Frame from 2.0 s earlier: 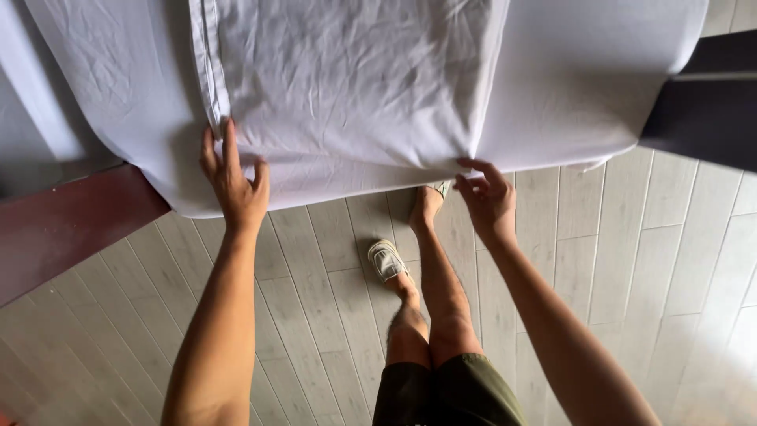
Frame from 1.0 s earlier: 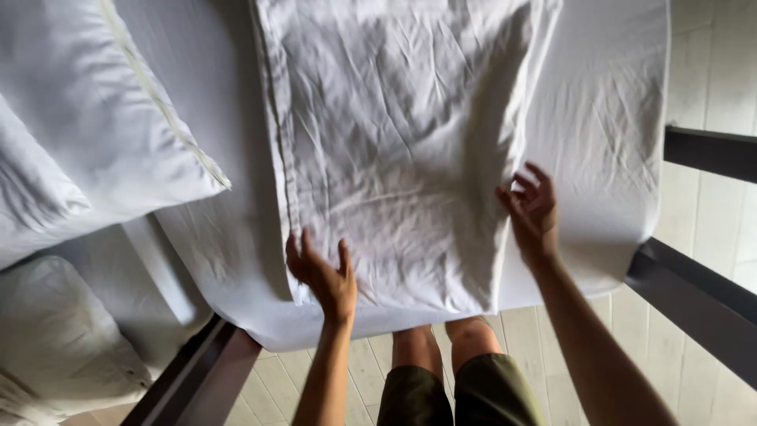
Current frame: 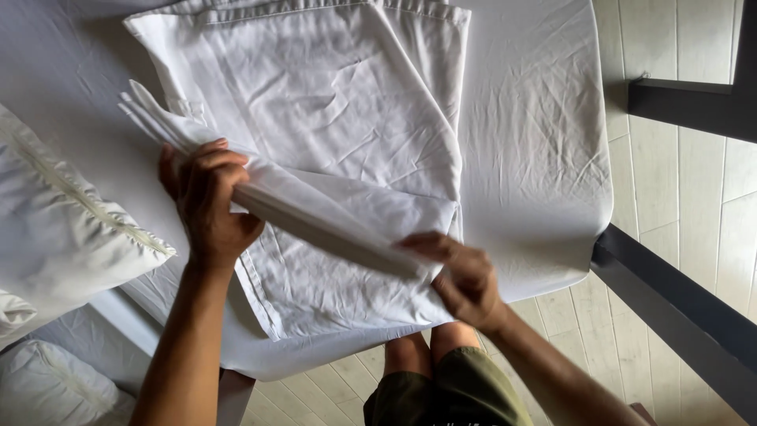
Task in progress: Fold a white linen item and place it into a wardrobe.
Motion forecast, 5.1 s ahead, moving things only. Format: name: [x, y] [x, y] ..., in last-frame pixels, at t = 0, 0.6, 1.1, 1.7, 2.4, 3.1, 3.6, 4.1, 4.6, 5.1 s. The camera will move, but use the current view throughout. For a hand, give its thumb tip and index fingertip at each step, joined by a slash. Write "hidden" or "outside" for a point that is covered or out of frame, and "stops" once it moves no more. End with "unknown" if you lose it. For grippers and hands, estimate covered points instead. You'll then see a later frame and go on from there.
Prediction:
white linen sheet: [337, 178] [337, 158] [327, 156] [326, 153] [316, 167] [309, 178] [326, 188] [339, 172] [365, 226] [370, 244]
left hand: [272, 180]/[245, 181] [209, 44]/[206, 10] [183, 50]/[167, 44] [184, 60]/[164, 45] [144, 50]/[112, 9] [132, 91]/[108, 80] [172, 101]/[121, 91] [277, 316]/[269, 328] [311, 356]/[312, 363] [364, 361]/[352, 346]
right hand: [428, 278]/[405, 264] [439, 49]/[441, 20] [442, 37]/[436, 16] [443, 3]/[452, 12] [437, 0]/outside [429, 38]/[442, 41] [445, 48]/[471, 29] [448, 306]/[462, 310] [484, 335]/[494, 331] [475, 347]/[452, 340]

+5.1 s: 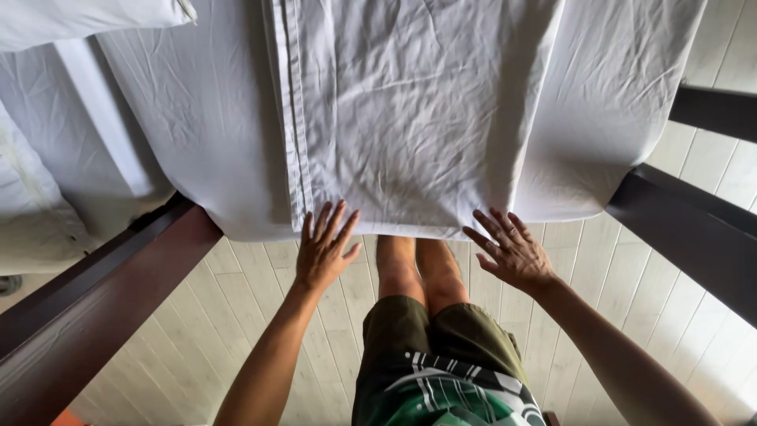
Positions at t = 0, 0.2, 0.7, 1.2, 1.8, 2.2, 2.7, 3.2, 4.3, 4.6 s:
white linen sheet: [412, 106] [406, 101] [411, 100] [410, 100] [409, 75] [411, 33] [419, 24] [421, 22] [414, 93] [411, 97]
left hand: [357, 240]/[356, 212] [353, 236]/[353, 207] [341, 234]/[340, 210] [342, 236]/[340, 210] [303, 207]/[306, 192] [299, 54]/[255, 21] [294, 75]/[279, 81] [295, 73]/[281, 69] [296, 182]/[294, 180] [306, 168]/[300, 170]
right hand: [478, 250]/[465, 228] [490, 238]/[468, 219] [490, 239]/[475, 219] [494, 240]/[482, 224] [526, 194]/[529, 195] [554, 68]/[543, 58] [532, 97]/[541, 96] [537, 90]/[541, 95] [530, 164]/[530, 160] [517, 151]/[522, 145]

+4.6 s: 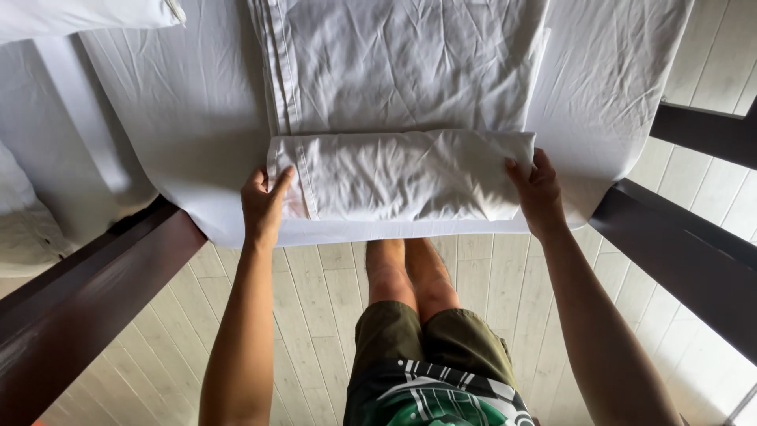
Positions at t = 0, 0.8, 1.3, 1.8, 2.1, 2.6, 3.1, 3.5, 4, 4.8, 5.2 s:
left hand: [295, 174]/[288, 176] [350, 157]/[336, 137] [322, 131]/[297, 108] [412, 163]/[406, 126] [305, 153]/[271, 121] [407, 204]/[393, 181] [406, 208]/[397, 208] [396, 209]/[391, 207] [336, 203]/[316, 200] [306, 191]/[297, 190] [301, 121]/[292, 135]
right hand: [506, 163]/[511, 157] [474, 148]/[491, 128] [526, 128]/[541, 115] [410, 167]/[416, 129] [481, 151]/[497, 114] [505, 192]/[525, 190] [517, 213]/[523, 212] [519, 209]/[522, 212] [509, 211]/[515, 209] [525, 199]/[525, 202] [521, 121]/[526, 129]

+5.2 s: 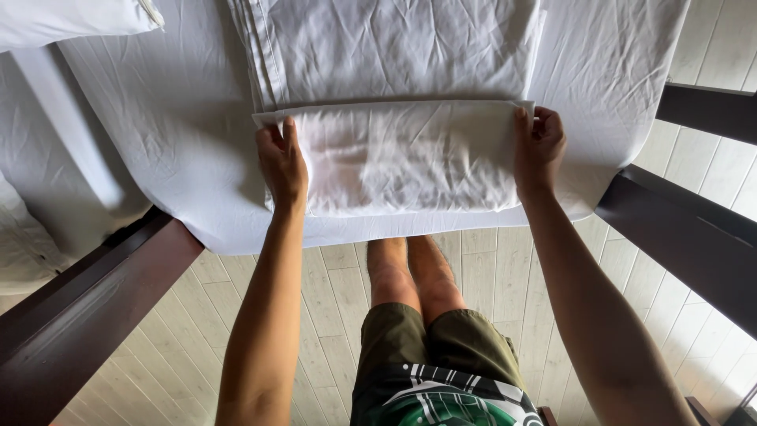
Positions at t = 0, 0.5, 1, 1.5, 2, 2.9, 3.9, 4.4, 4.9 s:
white linen sheet: [397, 104] [395, 100] [393, 95] [397, 103] [397, 111] [406, 139] [408, 151] stops
left hand: [290, 121]/[283, 136] [365, 143]/[342, 115] [324, 149]/[300, 117] [339, 223]/[354, 196] [322, 209]/[339, 191] [286, 133]/[277, 107] [294, 190]/[294, 208] [307, 144]/[273, 135] [308, 141]/[276, 133]
right hand: [520, 110]/[526, 117] [483, 128]/[493, 107] [472, 152]/[485, 115] [483, 218]/[465, 192] [489, 206]/[480, 189] [529, 96]/[563, 64] [535, 135]/[523, 166] [528, 88]/[537, 96] [539, 85]/[543, 101]

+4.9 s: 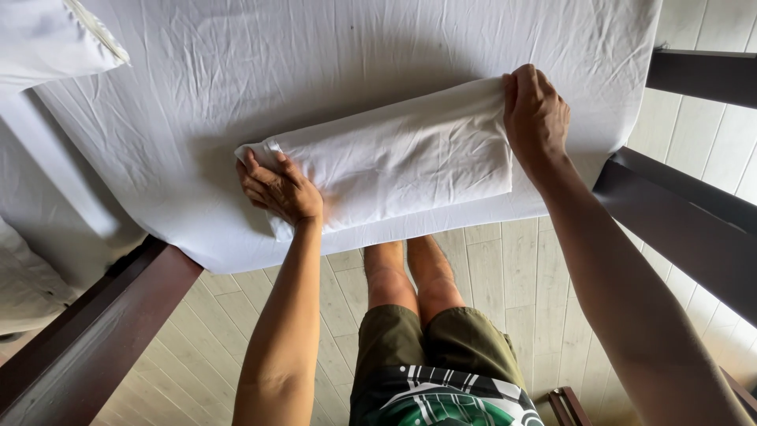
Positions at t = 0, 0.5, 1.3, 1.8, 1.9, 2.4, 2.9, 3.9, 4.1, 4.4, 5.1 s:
white linen sheet: [384, 159] [388, 159] [389, 158] [386, 161] [386, 159] [385, 160] [383, 161] [378, 164] [380, 164] [381, 177] [365, 166]
left hand: [283, 156]/[250, 151] [285, 157]/[253, 151] [284, 157]/[252, 151] [282, 153]/[252, 148] [283, 154]/[253, 149] [282, 153]/[252, 150] [282, 166]/[282, 183] [278, 188]/[251, 199] [293, 180]/[263, 193] [286, 170]/[282, 187] [400, 206]/[377, 188]
right hand: [511, 75]/[517, 91] [521, 70]/[516, 78] [544, 54]/[537, 89] [529, 80]/[523, 111] [537, 86]/[533, 102] [495, 121]/[509, 122] [501, 118]/[498, 132] [498, 126]/[504, 124] [487, 119]/[489, 144] [513, 149]/[491, 172] [518, 159]/[511, 171]

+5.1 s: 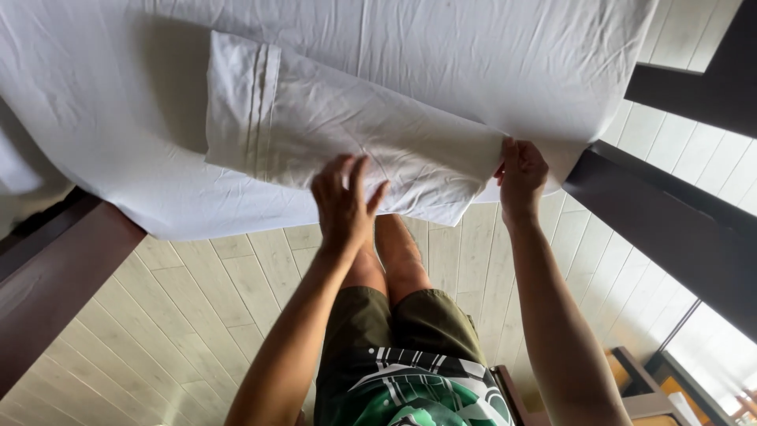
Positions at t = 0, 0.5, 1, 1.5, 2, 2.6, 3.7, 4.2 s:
white linen sheet: [349, 133] [376, 145] [386, 152] [421, 169] [434, 176] [433, 168] [435, 159] [391, 148]
left hand: [387, 177]/[365, 154] [490, 185]/[494, 180] [506, 174]/[493, 160] [518, 171]/[516, 173] [492, 190]/[496, 172] [498, 170]/[495, 151] [494, 156]/[518, 136] [298, 86]/[278, 42]
right hand: [508, 140]/[498, 152] [491, 200]/[492, 202] [482, 214]/[478, 221] [478, 219]/[488, 219] [479, 225]/[478, 224] [480, 219]/[471, 220] [483, 218]/[509, 213] [444, 163]/[473, 138]

